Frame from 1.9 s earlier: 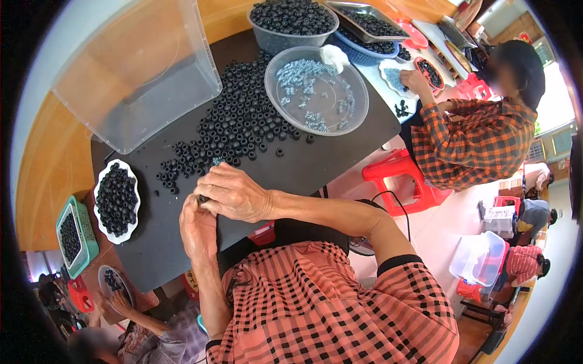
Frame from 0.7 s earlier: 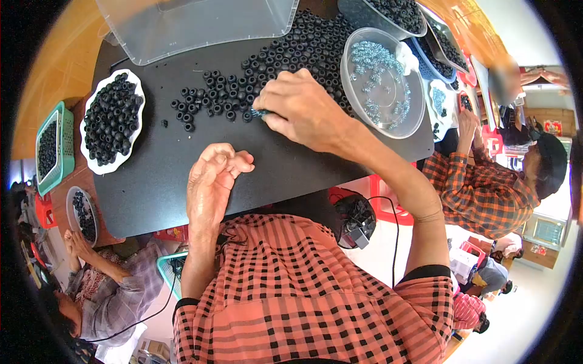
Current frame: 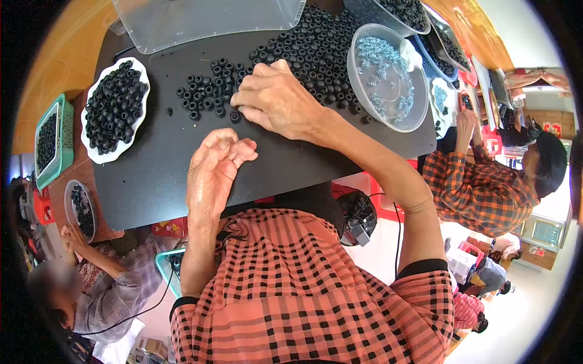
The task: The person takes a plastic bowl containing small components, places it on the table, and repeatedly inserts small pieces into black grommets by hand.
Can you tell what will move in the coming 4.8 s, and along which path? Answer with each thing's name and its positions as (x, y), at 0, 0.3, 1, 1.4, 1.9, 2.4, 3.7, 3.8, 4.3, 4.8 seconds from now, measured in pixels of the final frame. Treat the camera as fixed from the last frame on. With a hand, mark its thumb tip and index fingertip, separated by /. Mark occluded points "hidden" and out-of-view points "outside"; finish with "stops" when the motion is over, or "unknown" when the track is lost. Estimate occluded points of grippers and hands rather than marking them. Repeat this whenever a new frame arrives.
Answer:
black round grommet: (235, 116) (235, 116) (235, 116) (233, 120) (230, 124) (229, 124) (230, 130) (231, 130) (221, 141) (222, 146)
left hand: (220, 144)/(235, 136) (220, 137)/(233, 128) (219, 131)/(217, 117) (233, 124)/(234, 106) (226, 133)/(225, 117) (226, 130)/(226, 117) (226, 137)/(228, 126) (227, 136)/(228, 126) (220, 146)/(222, 137) (221, 150)/(224, 141)
right hand: (248, 111)/(242, 106) (267, 103)/(259, 95) (263, 115)/(257, 107) (257, 121)/(252, 113) (242, 129)/(234, 115) (243, 127)/(235, 114) (250, 129)/(248, 121) (249, 127)/(247, 119) (260, 80)/(261, 73) (276, 103)/(270, 92)

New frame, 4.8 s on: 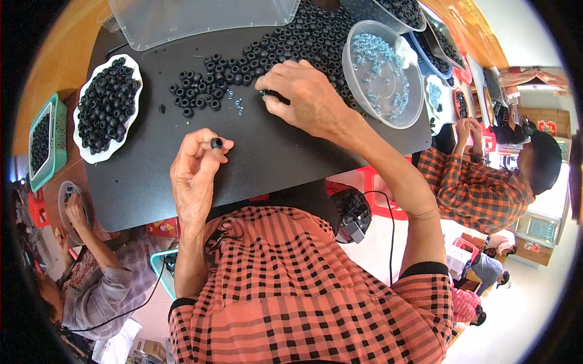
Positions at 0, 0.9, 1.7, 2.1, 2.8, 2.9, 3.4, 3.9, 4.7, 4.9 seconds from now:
black round grommet: (216, 143) (207, 132) (221, 147) (223, 142) (224, 140) (223, 139) (227, 140) (224, 139) (214, 149) (215, 149)
left hand: (215, 148)/(218, 138) (204, 136)/(210, 126) (215, 150)/(220, 141) (223, 146)/(225, 139) (226, 145)/(228, 138) (224, 142)/(225, 135) (225, 143)/(231, 135) (221, 141)/(228, 133) (211, 152)/(218, 146) (211, 153)/(218, 145)
right hand: (271, 99)/(264, 88) (253, 117)/(247, 109) (237, 133)/(234, 127) (234, 142)/(230, 137) (234, 136)/(228, 130) (235, 135)/(228, 128) (236, 134)/(229, 126) (233, 139)/(229, 132) (228, 99)/(222, 93) (244, 78)/(238, 72)

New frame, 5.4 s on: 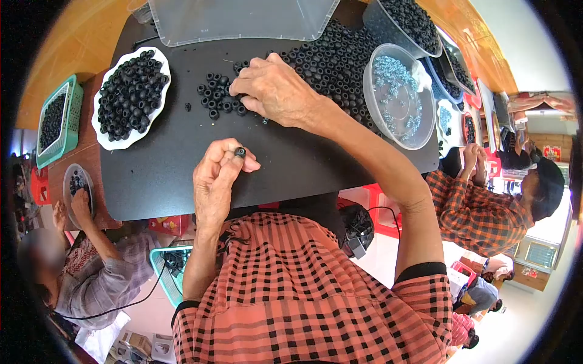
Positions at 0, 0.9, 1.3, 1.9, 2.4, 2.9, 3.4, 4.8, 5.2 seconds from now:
black round grommet: (240, 152) (237, 145) (240, 146) (241, 146) (241, 143) (244, 142) (251, 144) (254, 146) (258, 149)
left hand: (237, 154)/(243, 149) (231, 149)/(239, 140) (236, 147)/(243, 140) (240, 149)/(243, 139) (236, 144)/(243, 138) (236, 144)/(243, 136) (243, 146)/(253, 139) (238, 143)/(255, 144) (247, 146)/(259, 146)
right hand: (247, 101)/(239, 94) (253, 154)/(249, 145) (253, 148)/(245, 143) (251, 147)/(242, 140) (249, 143)/(239, 133) (251, 148)/(245, 130) (252, 151)/(251, 133) (253, 150)/(255, 134) (257, 151)/(253, 139)

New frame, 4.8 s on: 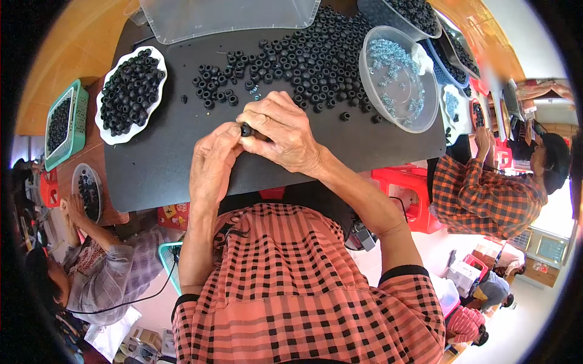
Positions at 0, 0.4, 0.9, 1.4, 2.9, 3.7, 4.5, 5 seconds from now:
left hand: (230, 128)/(247, 129) (238, 130)/(250, 131) (211, 128)/(227, 127) (226, 126)/(238, 129) (235, 131)/(242, 130) (237, 135)/(245, 135) (237, 133)/(244, 132) (239, 118)/(239, 102)
right hand: (245, 135)/(245, 118) (249, 136)/(243, 123) (250, 142)/(254, 130) outside (247, 60)/(248, 58) (257, 60)/(249, 53) (262, 89)/(259, 83) (252, 114)/(250, 109)

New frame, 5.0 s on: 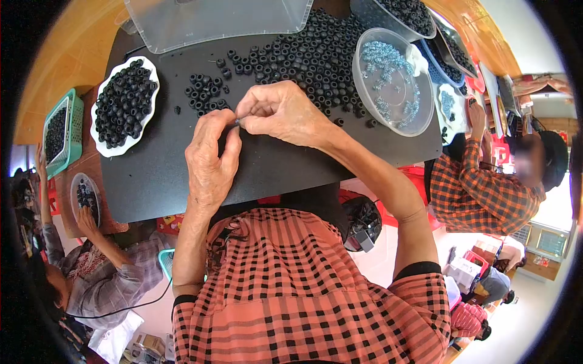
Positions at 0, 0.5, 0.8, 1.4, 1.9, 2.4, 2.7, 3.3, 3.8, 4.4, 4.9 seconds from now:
black round grommet: (224, 110) (224, 110) (224, 110) (224, 110) (224, 110) (217, 128) (219, 131) (217, 138) (218, 140) (220, 141) (209, 141)
left hand: (232, 129)/(231, 113) (176, 149)/(179, 139) (184, 137)/(190, 130) (208, 142)/(218, 141) (208, 145)/(217, 144) (209, 139)/(216, 133) (209, 134)/(212, 124) (218, 144)/(221, 132) (216, 144)/(220, 132) (215, 145)/(219, 134) (205, 147)/(208, 134)
right hand: (244, 124)/(243, 119) (267, 125)/(262, 116) (229, 179)/(219, 167) (251, 101)/(250, 92) (229, 118)/(224, 109) (226, 135)/(210, 120) (226, 139)/(215, 126) (259, 125)/(258, 120) (262, 109)/(253, 98) (259, 105)/(258, 100) (269, 181)/(260, 155)

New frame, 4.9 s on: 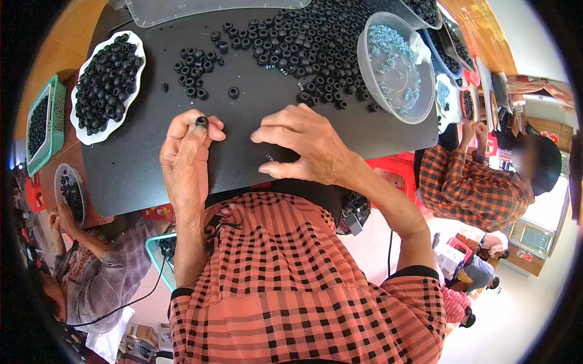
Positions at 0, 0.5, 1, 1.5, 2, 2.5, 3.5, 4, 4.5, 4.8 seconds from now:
black round grommet: (201, 122) (214, 124) (224, 129) (218, 128) (205, 127) (207, 125) (218, 124) (217, 123) (225, 123) (230, 126)
small blue metal spring: (269, 157) (257, 132) (231, 124) hidden hidden hidden hidden hidden hidden hidden
left hand: (197, 129)/(201, 115) (210, 129)/(216, 117) (222, 136)/(224, 127) (219, 135)/(219, 125) (205, 130)/(212, 122) (208, 129)/(214, 118) (218, 129)/(220, 119) (217, 128)/(221, 120) (217, 127)/(226, 118) (218, 127)/(227, 118)
right hand: (268, 167)/(260, 139) (266, 136)/(263, 124) (242, 125)/(237, 118) (232, 128)/(231, 122) (219, 64)/(216, 55) (222, 99)/(211, 89) (230, 121)/(220, 115) (231, 123)/(220, 111) (231, 129)/(223, 109) (229, 131)/(223, 116)

